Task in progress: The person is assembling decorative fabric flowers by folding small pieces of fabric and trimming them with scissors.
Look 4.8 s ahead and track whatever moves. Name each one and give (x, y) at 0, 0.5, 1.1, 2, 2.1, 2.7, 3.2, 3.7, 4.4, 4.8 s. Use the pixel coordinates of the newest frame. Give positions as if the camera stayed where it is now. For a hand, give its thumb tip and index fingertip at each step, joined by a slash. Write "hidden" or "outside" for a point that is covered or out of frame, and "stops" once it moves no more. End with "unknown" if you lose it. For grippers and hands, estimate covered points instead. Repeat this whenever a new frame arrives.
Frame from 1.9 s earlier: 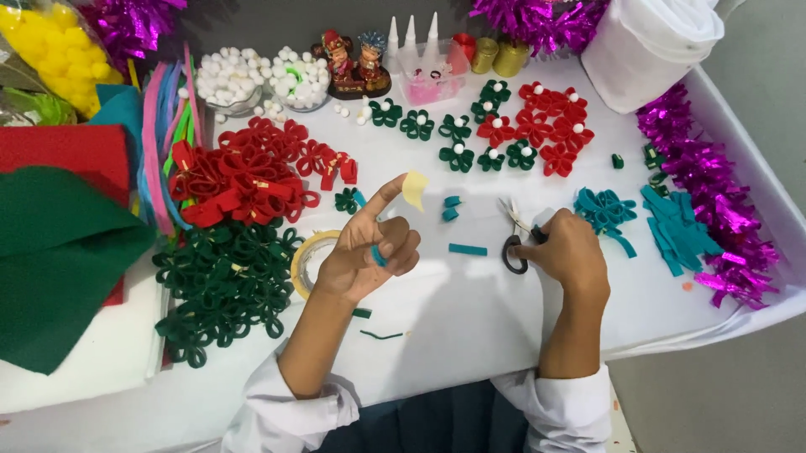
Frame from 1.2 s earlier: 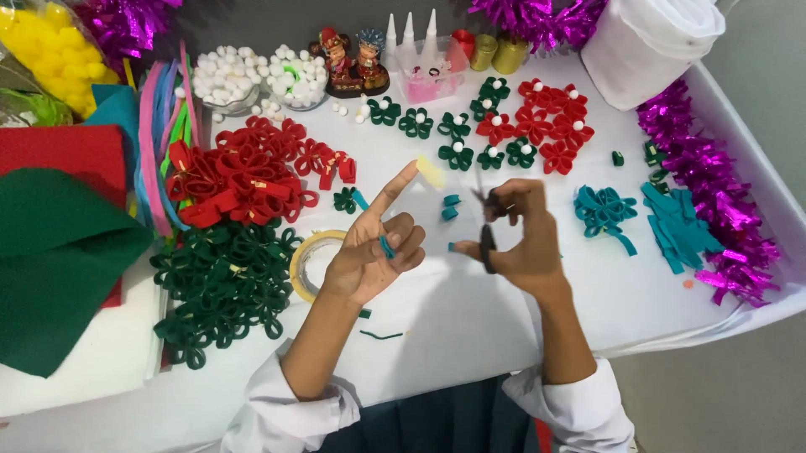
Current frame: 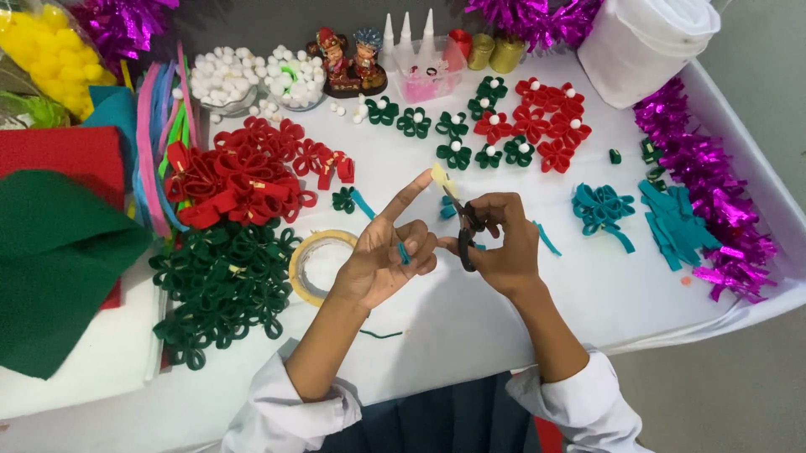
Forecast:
black-handled scissors: (466, 223) (465, 222) (465, 221) (470, 212) (470, 212) (476, 263) (469, 263) (465, 261) (441, 252) (444, 250)
piece of yellow masking tape: (442, 177) (436, 175) (436, 176) (433, 175) (432, 174) (402, 171) (398, 177) (390, 185) (382, 201) (392, 205)
teal felt strip: (403, 253) (404, 252) (404, 249) (407, 238) (406, 238) (405, 208) (401, 213) (405, 214) (408, 219) (417, 225)
left hand: (402, 258)/(428, 177) (403, 256)/(427, 176) (403, 251)/(425, 176) (406, 239)/(417, 172) (405, 238)/(414, 171) (408, 219)/(385, 166) (412, 220)/(390, 172) (415, 223)/(385, 179) (424, 220)/(374, 195) (431, 227)/(382, 201)
right hand: (444, 236)/(476, 203) (452, 229)/(476, 205) (452, 230)/(479, 206) (454, 220)/(484, 201) (454, 219)/(486, 200) (519, 264)/(457, 257) (512, 251)/(452, 261) (506, 269)/(451, 254) (416, 259)/(448, 235) (422, 257)/(453, 238)

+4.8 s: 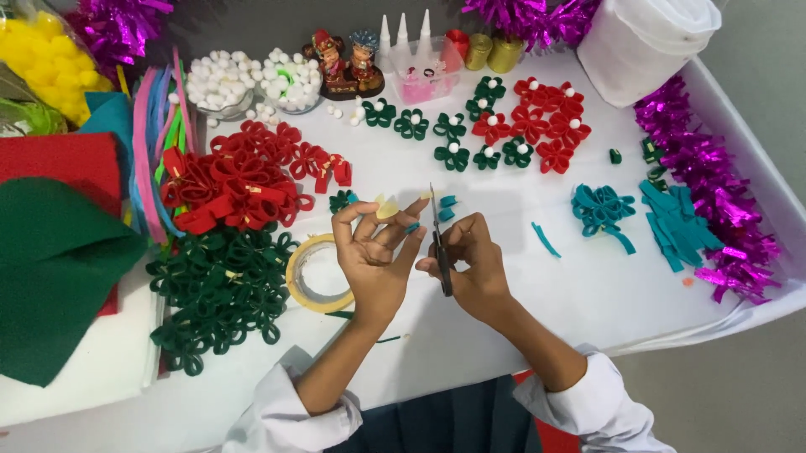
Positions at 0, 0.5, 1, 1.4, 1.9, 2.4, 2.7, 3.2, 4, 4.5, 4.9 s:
black-handled scissors: (441, 252) (442, 250) (443, 246) (439, 247) (432, 253) (435, 259) (433, 259) (475, 262) (447, 282) stops
piece of yellow masking tape: (387, 208) (388, 208) (384, 207) (372, 200) (372, 197) (372, 193) (374, 193) (357, 178) (408, 205) (419, 209) (411, 198)
teal felt strip: (412, 228) (413, 229) (409, 227) (395, 217) (389, 213) (385, 209) (387, 209) (370, 199) (420, 232) (432, 240) (425, 227)
left hand: (427, 230)/(377, 204) (427, 231)/(379, 205) (425, 229)/(374, 204) (410, 219)/(362, 195) (400, 217)/(360, 188) (395, 214)/(363, 184) (396, 213)/(365, 185) (378, 205)/(349, 174) (428, 245)/(412, 191) (442, 252)/(425, 199) (432, 244)/(412, 190)
right hand: (419, 259)/(450, 240) (418, 260)/(449, 248) (420, 259)/(453, 247) (420, 259)/(454, 246) (412, 272)/(445, 252) (446, 270)/(439, 253) (445, 281)/(436, 255) (476, 276)/(460, 246) (455, 241)/(445, 236) (443, 249)/(442, 246) (473, 216)/(471, 217)

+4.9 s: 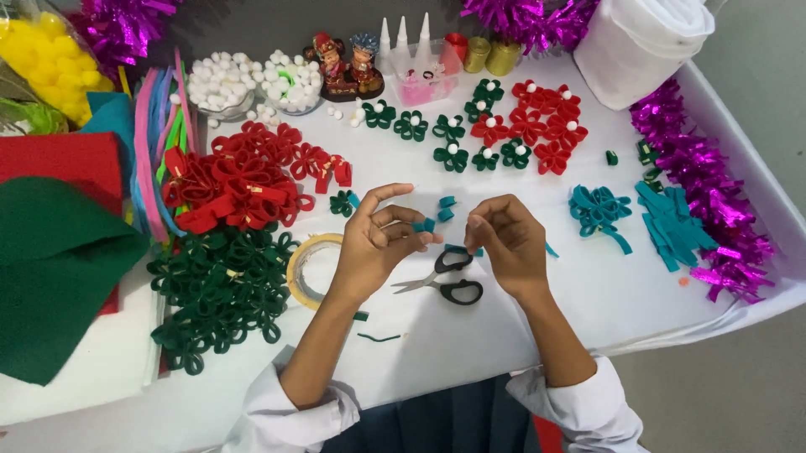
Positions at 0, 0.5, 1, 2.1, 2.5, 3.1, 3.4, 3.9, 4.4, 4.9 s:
piece of yellow masking tape: (411, 198) (412, 203) (415, 206) (419, 210) (416, 213) (420, 216) (422, 216) (422, 213) (420, 209) (411, 201)
teal felt strip: (424, 226) (431, 236) (437, 237) (443, 235) (443, 234) (445, 236) (445, 236) (445, 237) (442, 233) (451, 228)
left hand: (432, 243)/(412, 189) (438, 248)/(414, 193) (440, 246)/(420, 195) (441, 242)/(413, 203) (442, 245)/(413, 206) (445, 245)/(415, 209) (447, 244)/(417, 210) (444, 245)/(416, 209) (441, 242)/(414, 207) (434, 232)/(405, 198)
right hand: (472, 216)/(470, 217) (445, 238)/(466, 215) (443, 242)/(468, 221) (450, 230)/(447, 233) (455, 230)/(449, 235) (450, 230)/(448, 234) (451, 230)/(448, 233) (451, 230)/(453, 229) (447, 234)/(446, 227) (465, 220)/(461, 229)

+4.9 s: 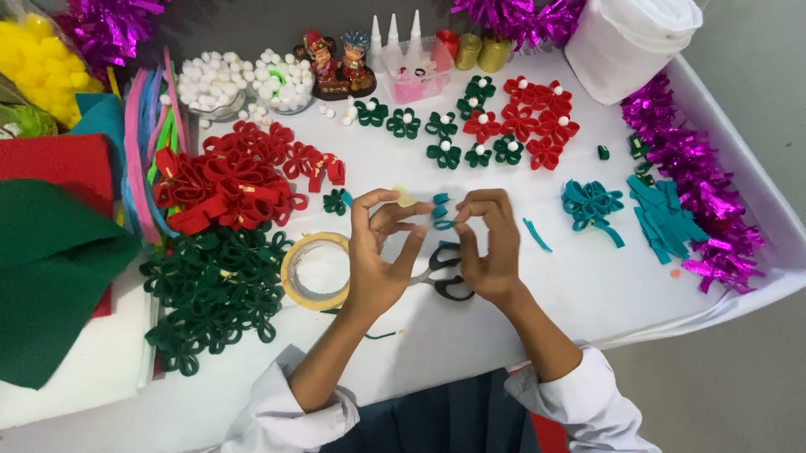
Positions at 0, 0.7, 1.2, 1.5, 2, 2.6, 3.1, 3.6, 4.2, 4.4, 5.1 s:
piece of yellow masking tape: (404, 198) (398, 197) (392, 193) (392, 189) (393, 189) (390, 196) (398, 198) (397, 196) (396, 196) (396, 197) (388, 199)
teal felt strip: (445, 224) (467, 192) (451, 206) stops
teal felt strip: (450, 244) (450, 244) (450, 244) (450, 244) (454, 243) (442, 209) (439, 214) (442, 222) (435, 227) (427, 230) (415, 218)
left hand: (427, 228)/(399, 194) (415, 226)/(391, 193) (394, 214)/(387, 190) (394, 214)/(387, 189) (394, 213)/(388, 191) (402, 217)/(382, 187) (430, 235)/(394, 190) (437, 239)/(394, 192) (433, 234)/(395, 194) (433, 234)/(393, 193) (410, 222)/(384, 194)
right hand: (458, 216)/(455, 225) (480, 187)/(479, 194) (468, 203)/(463, 202) (482, 219)/(478, 213) (475, 251)/(474, 249) (462, 206)/(459, 201) (444, 220)/(448, 215) (447, 217)/(449, 210) (440, 219)/(437, 210) (438, 219)/(437, 214) (431, 220)/(436, 212)

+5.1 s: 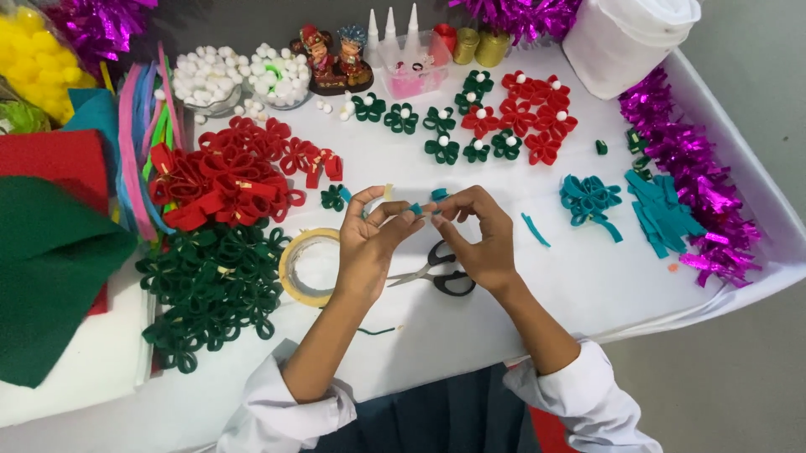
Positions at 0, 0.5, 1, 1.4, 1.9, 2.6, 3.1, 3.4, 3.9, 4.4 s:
piece of yellow masking tape: (387, 194) (398, 202) (405, 204) (405, 203) (399, 198) (407, 202) (409, 201) (407, 199) stops
teal felt strip: (417, 210) (423, 214) (428, 219) (429, 220) (421, 219) (424, 224) (425, 223) (425, 222) (430, 217) (438, 211)
left hand: (409, 217)/(383, 189) (421, 220)/(392, 191) (429, 226)/(402, 194) (429, 225)/(401, 194) (423, 224)/(392, 195) (430, 230)/(399, 198) (430, 230)/(401, 197) (427, 227)/(399, 197) (427, 226)/(395, 194) (419, 223)/(398, 193)
right hand: (431, 214)/(436, 206) (432, 215)/(435, 214) (437, 209)/(439, 210) (441, 214)/(444, 218) (446, 216)/(445, 223) (438, 217)/(443, 222) (439, 216)/(448, 214) (437, 216)/(435, 215) (441, 216)/(442, 220) (456, 208)/(454, 209)

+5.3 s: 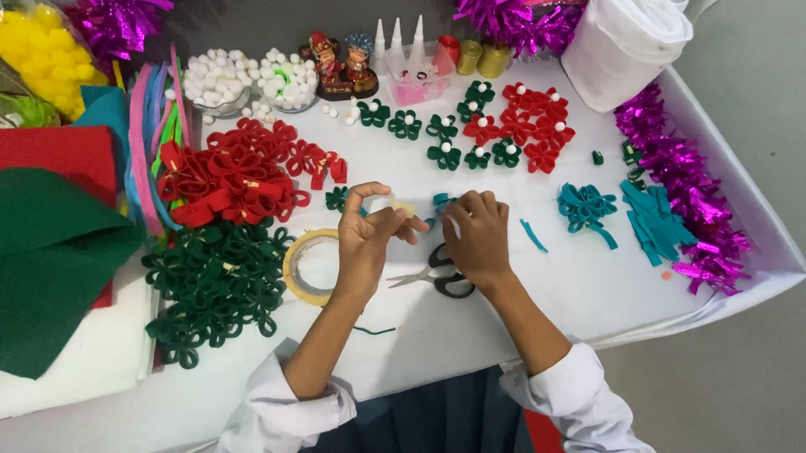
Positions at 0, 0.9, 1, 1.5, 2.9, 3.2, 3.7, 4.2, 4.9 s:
black-handled scissors: (437, 274) (437, 274) (437, 274) (438, 271) (433, 244) (432, 244) (434, 240) (436, 236) (431, 241)
piece of yellow masking tape: (403, 208) (430, 228) (433, 229) (394, 202) (399, 204) (398, 206) (397, 206) (395, 207) (371, 182)
left hand: (402, 209)/(389, 189) (423, 224)/(428, 220) (423, 228)/(428, 220) (388, 205)/(379, 203) (407, 208)/(393, 208) (407, 208)/(393, 208) (406, 207)/(394, 208) (406, 208)/(393, 209) (394, 210)/(362, 183)
right hand: (447, 216)/(446, 218) (443, 219)/(444, 228) (446, 219)/(444, 226) (457, 290)/(449, 257) (412, 265)/(431, 256) (413, 261)/(432, 257) (414, 253)/(436, 254) stops

